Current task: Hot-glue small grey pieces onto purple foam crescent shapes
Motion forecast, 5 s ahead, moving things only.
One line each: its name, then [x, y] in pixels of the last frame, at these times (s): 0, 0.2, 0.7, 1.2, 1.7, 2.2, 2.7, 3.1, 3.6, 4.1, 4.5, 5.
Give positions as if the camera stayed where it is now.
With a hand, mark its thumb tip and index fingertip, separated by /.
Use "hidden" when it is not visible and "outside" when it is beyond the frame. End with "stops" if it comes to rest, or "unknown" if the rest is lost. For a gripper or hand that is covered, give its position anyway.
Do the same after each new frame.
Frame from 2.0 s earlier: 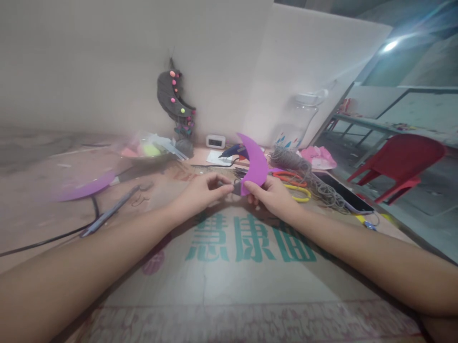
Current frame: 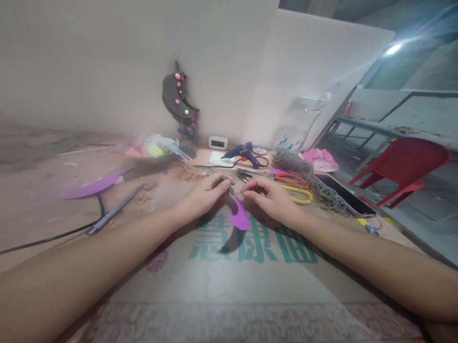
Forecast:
purple foam crescent wrapped with grey yarn: [240, 215] [234, 216] [235, 209] [235, 215] [237, 212] [238, 211] [238, 212] [239, 210] [236, 204] stops
blue hot glue gun: [243, 152] [243, 152] [243, 152] [243, 152] [243, 151] [245, 148] [258, 144] [233, 148] [278, 144] [272, 174] [284, 183] [274, 194]
left hand: [232, 182]/[233, 187] [232, 183]/[235, 183] [231, 183]/[235, 182] [234, 186]/[230, 194] [230, 182]/[226, 193] [231, 184]/[227, 195] [229, 183]/[225, 194] [230, 183]/[226, 194] [225, 177]/[221, 189] stops
right hand: [244, 193]/[243, 194] [244, 193]/[243, 199] [245, 188]/[247, 197] [242, 193]/[248, 202] [256, 160]/[255, 152] [244, 159]/[248, 162] [250, 155]/[248, 160] [230, 158]/[233, 160] [267, 155]/[263, 160] [263, 185]/[253, 192] [269, 195]/[262, 196] [263, 204]/[264, 205]

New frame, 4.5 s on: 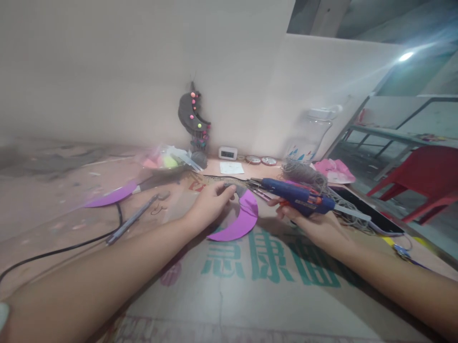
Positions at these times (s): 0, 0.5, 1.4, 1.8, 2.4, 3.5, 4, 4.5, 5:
blue hot glue gun: [299, 197] [288, 209] [285, 210] [285, 210] [286, 210] [285, 210] [285, 210] [288, 207] [289, 204]
right hand: [283, 209]/[275, 209] [277, 218]/[278, 220] [275, 219]/[278, 217] [274, 217]/[277, 217] [275, 217]/[275, 213] [274, 218]/[276, 216] [274, 216]/[277, 216] [275, 215]/[279, 213] [275, 211]/[276, 202]

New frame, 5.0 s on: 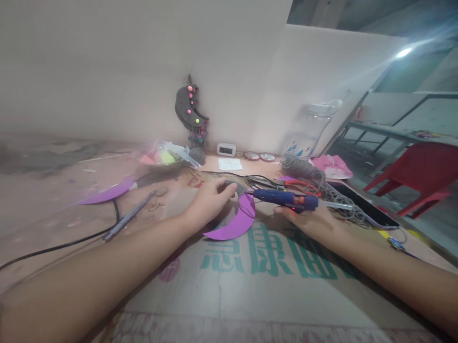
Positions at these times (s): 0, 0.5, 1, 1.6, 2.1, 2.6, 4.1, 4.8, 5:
purple foam crescent wrapped with grey yarn: [245, 214] [244, 214] [246, 210] [247, 214] [247, 213] [246, 210] [249, 223] [252, 229] [253, 224]
blue hot glue gun: [288, 199] [289, 196] [296, 182] [257, 150] [248, 157] [252, 157] stops
left hand: [236, 185]/[233, 195] [236, 185]/[232, 195] [236, 185]/[232, 196] [237, 188]/[233, 199] [237, 187]/[234, 198] [235, 184]/[232, 194] [244, 196]/[239, 207] [248, 201]/[242, 213] [247, 197]/[240, 210]
right hand: [274, 206]/[275, 198] [274, 203]/[276, 197] [285, 188]/[289, 209] [254, 159]/[256, 158] [251, 163]/[252, 162] [259, 219]/[252, 197] [264, 206]/[255, 186] [262, 201]/[263, 204] [266, 196]/[262, 192]

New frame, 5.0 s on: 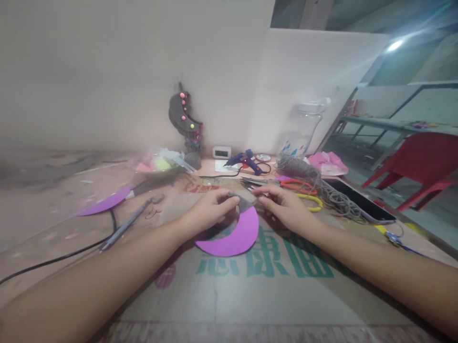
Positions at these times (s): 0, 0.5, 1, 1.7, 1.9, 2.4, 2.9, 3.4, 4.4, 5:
purple foam crescent wrapped with grey yarn: [248, 226] [251, 218] [254, 218] [254, 218] [254, 222] [254, 221] [250, 222] [250, 226] [251, 219] [258, 213]
left hand: [240, 199]/[234, 212] [238, 194]/[235, 200] [234, 192]/[234, 187] [237, 197]/[239, 187] [238, 200]/[242, 193] [237, 200]/[242, 194] [237, 199]/[241, 195] [241, 203]/[243, 200] [237, 196]/[236, 193] [241, 197]/[237, 203]
right hand: [260, 197]/[256, 193] [254, 205]/[262, 214] [257, 199]/[264, 210] [255, 202]/[263, 212] [254, 204]/[263, 214] [254, 202]/[263, 214] [257, 200]/[260, 203] [256, 207]/[250, 196] [256, 204]/[261, 213] [256, 203]/[265, 214]

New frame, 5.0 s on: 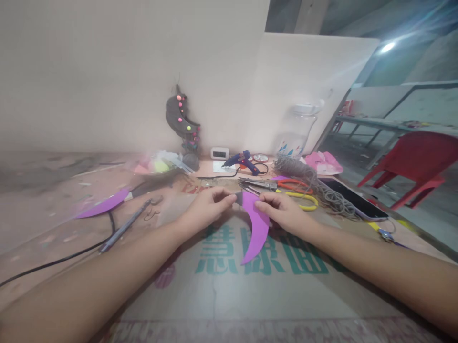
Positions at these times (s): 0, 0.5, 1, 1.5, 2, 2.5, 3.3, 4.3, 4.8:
purple foam crescent wrapped with grey yarn: [255, 212] [259, 218] [259, 213] [257, 211] [256, 207] [252, 201] [261, 186] [250, 179] [261, 190]
left hand: [238, 197]/[235, 204] [241, 206]/[246, 196] [239, 201]/[236, 193] [237, 201]/[238, 192] [233, 196]/[234, 191] [248, 213]/[246, 217] [232, 190]/[233, 190] [229, 187]/[225, 202] [237, 196]/[231, 204]
right hand: [254, 203]/[262, 214] [253, 205]/[262, 216] [254, 201]/[264, 212] [254, 201]/[264, 213] [255, 200]/[261, 210] [253, 200]/[261, 211] [267, 188]/[260, 189] [266, 184]/[264, 176] [262, 190]/[264, 202]

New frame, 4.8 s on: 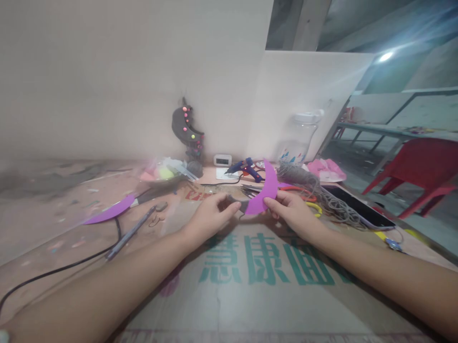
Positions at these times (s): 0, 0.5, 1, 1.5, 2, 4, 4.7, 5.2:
purple foam crescent wrapped with grey yarn: [264, 197] [252, 187] [254, 186] [263, 190] [248, 183] [259, 202] stops
blue hot glue gun: [244, 168] [244, 168] [244, 168] [244, 168] [244, 168] [248, 159] [246, 163] [236, 165]
small white paper sheet: [226, 173] [226, 173] [226, 173] [226, 173] [226, 173] [229, 172] [230, 182] [225, 179]
left hand: [240, 203]/[234, 211] [233, 195]/[228, 203] [234, 195]/[230, 202] [241, 206]/[237, 209] [237, 202]/[235, 205] [234, 197]/[229, 211] stops
right hand: [265, 197]/[267, 209] [255, 226]/[257, 231] [260, 214]/[263, 219] [263, 199]/[260, 203] [249, 251]/[237, 235] [247, 169]/[250, 171] [241, 173]/[242, 180] [234, 176]/[235, 175]

